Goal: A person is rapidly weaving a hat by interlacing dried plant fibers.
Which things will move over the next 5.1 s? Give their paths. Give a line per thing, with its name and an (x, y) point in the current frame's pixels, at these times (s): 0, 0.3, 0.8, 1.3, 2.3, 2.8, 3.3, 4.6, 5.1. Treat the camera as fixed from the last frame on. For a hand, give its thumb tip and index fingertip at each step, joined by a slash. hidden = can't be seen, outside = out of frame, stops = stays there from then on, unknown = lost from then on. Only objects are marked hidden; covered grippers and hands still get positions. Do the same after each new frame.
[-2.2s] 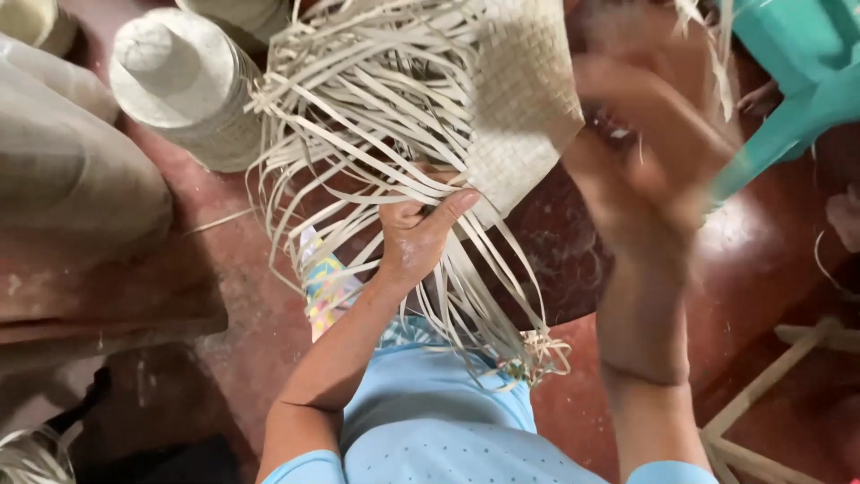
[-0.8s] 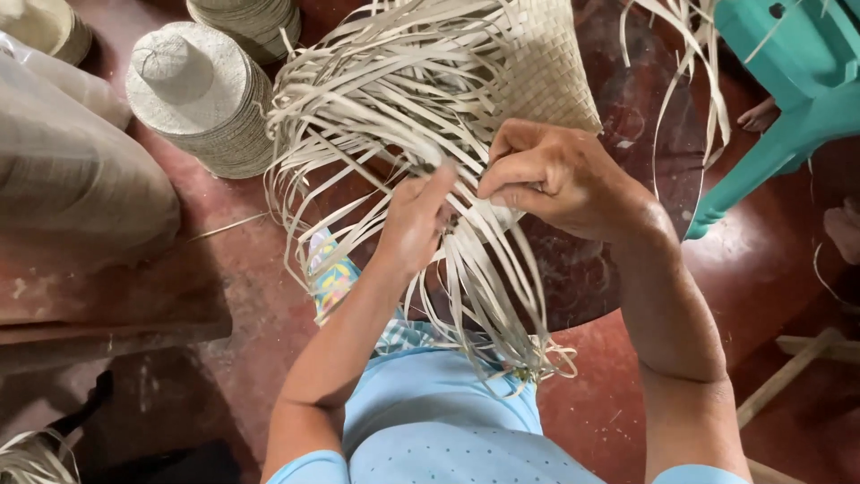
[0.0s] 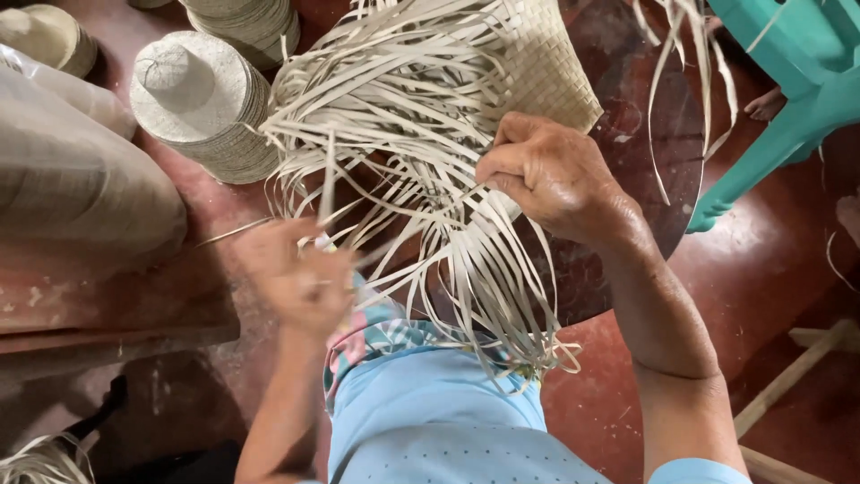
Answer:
partly woven straw hat with loose fiber strips: (484, 108) (471, 106) (478, 117) (483, 125) (544, 120) (519, 110) (515, 106) (528, 121) (527, 122)
left hand: (369, 253)/(348, 257) (247, 253)/(211, 253) (447, 211)/(438, 228) (451, 244)/(449, 236) (511, 223)/(512, 219) (508, 215)/(511, 214) (499, 202)/(502, 205) (500, 201)/(498, 193) (496, 199)/(501, 196)
right hand: (483, 174)/(488, 187) (472, 182)/(472, 199) (476, 153)/(457, 107) (503, 97)/(516, 22) (622, 103)/(643, 40) (513, 175)/(509, 182) (486, 187)/(495, 193) (527, 232)/(518, 217) (528, 226)/(503, 212)

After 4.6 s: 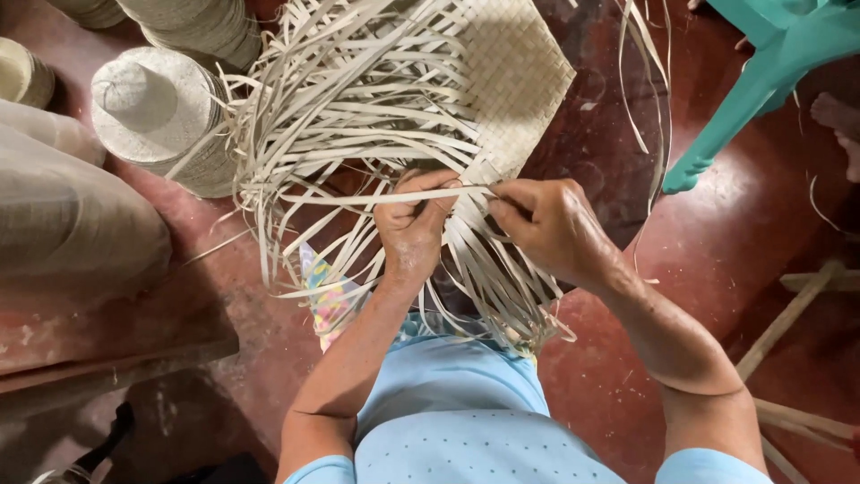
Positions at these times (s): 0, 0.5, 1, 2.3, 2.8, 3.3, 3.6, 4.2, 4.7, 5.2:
partly woven straw hat with loose fiber strips: (477, 102) (476, 103) (465, 95) (460, 100) (451, 94) (450, 99) (444, 101) (449, 96) (436, 90) (421, 79)
left hand: (461, 186)/(457, 178) (457, 184)/(462, 180) (458, 181)/(462, 189) (456, 186)/(462, 189) (449, 186)/(450, 201) (438, 184)/(448, 192) (452, 182)/(451, 179) (459, 178)/(452, 178) (448, 170)/(442, 185) (448, 170)/(448, 189)
right hand: (491, 213)/(481, 200) (489, 208)/(463, 197) (467, 177)/(438, 167) (487, 214)/(490, 220) (469, 179)/(450, 169) (472, 223)/(500, 228) (480, 250)/(500, 234) (486, 196)/(500, 214) (455, 162)/(448, 165) (427, 143)/(437, 143)

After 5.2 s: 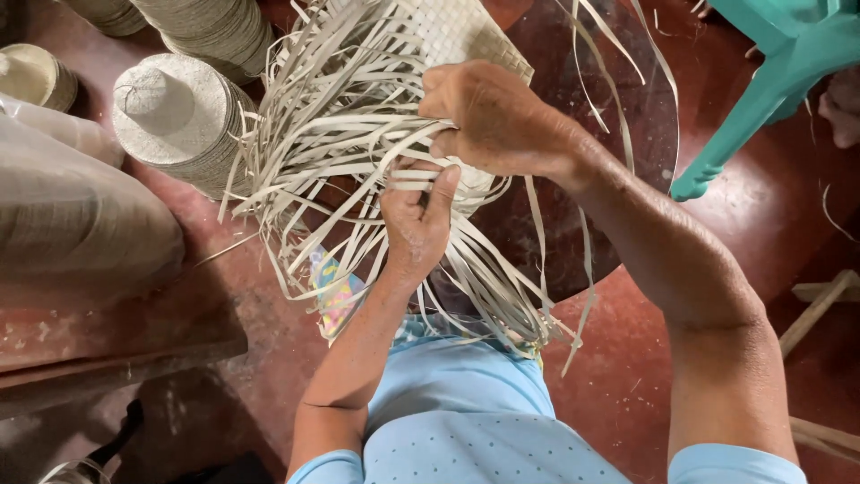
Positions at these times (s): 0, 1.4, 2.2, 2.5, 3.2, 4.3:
partly woven straw hat with loose fiber strips: (430, 81) (436, 102) (409, 101) (402, 102) (405, 108) (388, 93)
left hand: (455, 169)/(455, 188) (441, 168)/(445, 156) (220, 69)/(234, 64) (231, 105)/(221, 117) (426, 173)/(416, 200) (429, 167)/(404, 169)
right hand: (435, 143)/(445, 143) (515, 265)/(505, 254) (483, 225)/(497, 230) (475, 221)/(490, 230) (557, 193)/(559, 187) (390, 147)/(427, 170)

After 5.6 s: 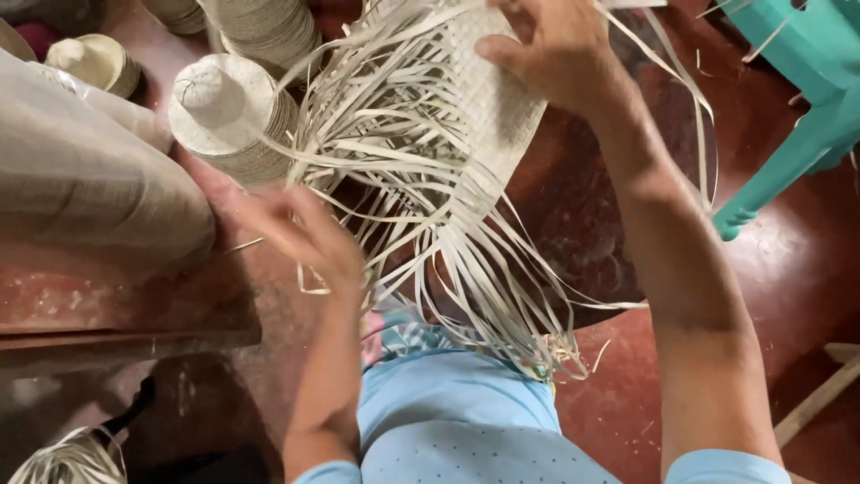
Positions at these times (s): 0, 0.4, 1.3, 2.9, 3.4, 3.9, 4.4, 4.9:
partly woven straw hat with loose fiber strips: (464, 108) (441, 109) (551, 115) (541, 135) (549, 138) (550, 133) (545, 136) (545, 123)
left hand: (314, 177)/(276, 174) (358, 204)/(333, 193) (508, 151)/(481, 97) (323, 225)/(290, 190) (493, 223)/(492, 225) (502, 221)/(497, 231) (507, 220)/(509, 228) (506, 215)/(512, 210)
right hand: (485, 31)/(498, 18) (467, 18)/(468, 22) (617, 130)/(627, 106) (620, 143)/(599, 118) (613, 138)/(592, 119) (623, 218)/(632, 232) (528, 232)/(514, 220) (509, 189)/(507, 195)

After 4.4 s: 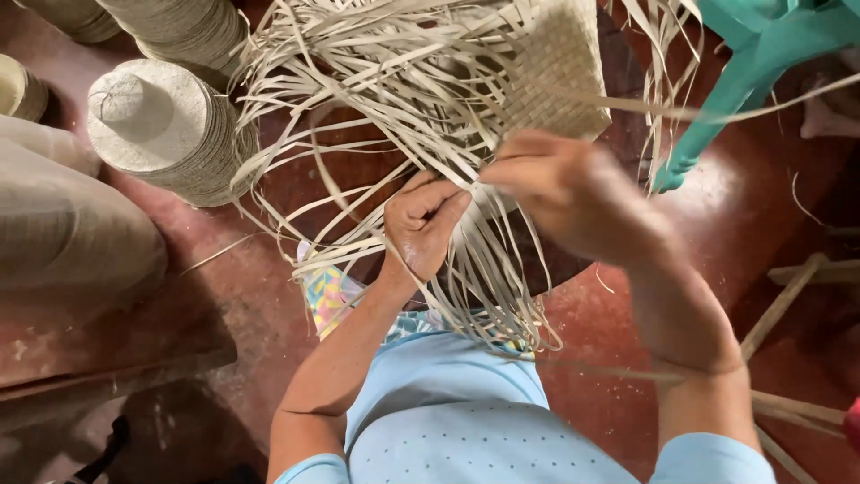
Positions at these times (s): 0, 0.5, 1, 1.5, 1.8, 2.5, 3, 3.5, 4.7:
partly woven straw hat with loose fiber strips: (494, 102) (493, 89) (505, 81) (516, 74) (511, 71) (497, 78) (493, 99) (498, 99) (488, 100)
left hand: (469, 193)/(473, 202) (468, 189)/(473, 183) (483, 177)/(477, 177) (485, 186)/(486, 183) (473, 189)/(471, 194) (466, 186)/(455, 194) (464, 183)/(469, 179) (471, 183)/(472, 187) (465, 181)/(465, 190)
right hand: (491, 202)/(475, 192) (467, 163)/(466, 168) (450, 157)/(458, 156) (478, 142)/(495, 159) (463, 156)/(459, 157) (449, 170)/(459, 177) (468, 205)/(478, 207) (495, 206)/(492, 197) (477, 161)/(457, 151)

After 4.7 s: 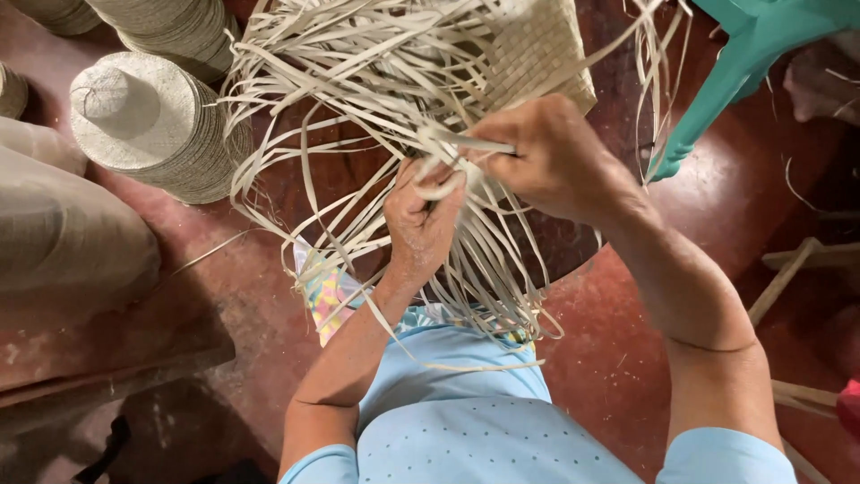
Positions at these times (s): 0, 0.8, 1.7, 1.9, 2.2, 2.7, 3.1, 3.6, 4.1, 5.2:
partly woven straw hat with loose fiber strips: (484, 94) (484, 95) (484, 95) (482, 95) (485, 94) (479, 90) (474, 93) (473, 93) (468, 78) (470, 84)
left hand: (462, 178)/(462, 187) (458, 176)/(468, 183) (468, 171)/(470, 186) (466, 169)/(466, 184) (474, 174)/(470, 193) (464, 173)/(470, 186) (457, 168)/(468, 177) (471, 166)/(466, 186) (479, 162)/(477, 167) (468, 153)/(468, 175)
right hand: (473, 158)/(453, 148) (475, 192)/(473, 187) (498, 220)/(494, 215) (497, 220)/(495, 228) (502, 179)/(506, 199) (476, 157)/(465, 157) (483, 221)/(495, 218) (508, 210)/(510, 203) (477, 151)/(464, 145) (489, 215)/(503, 207)

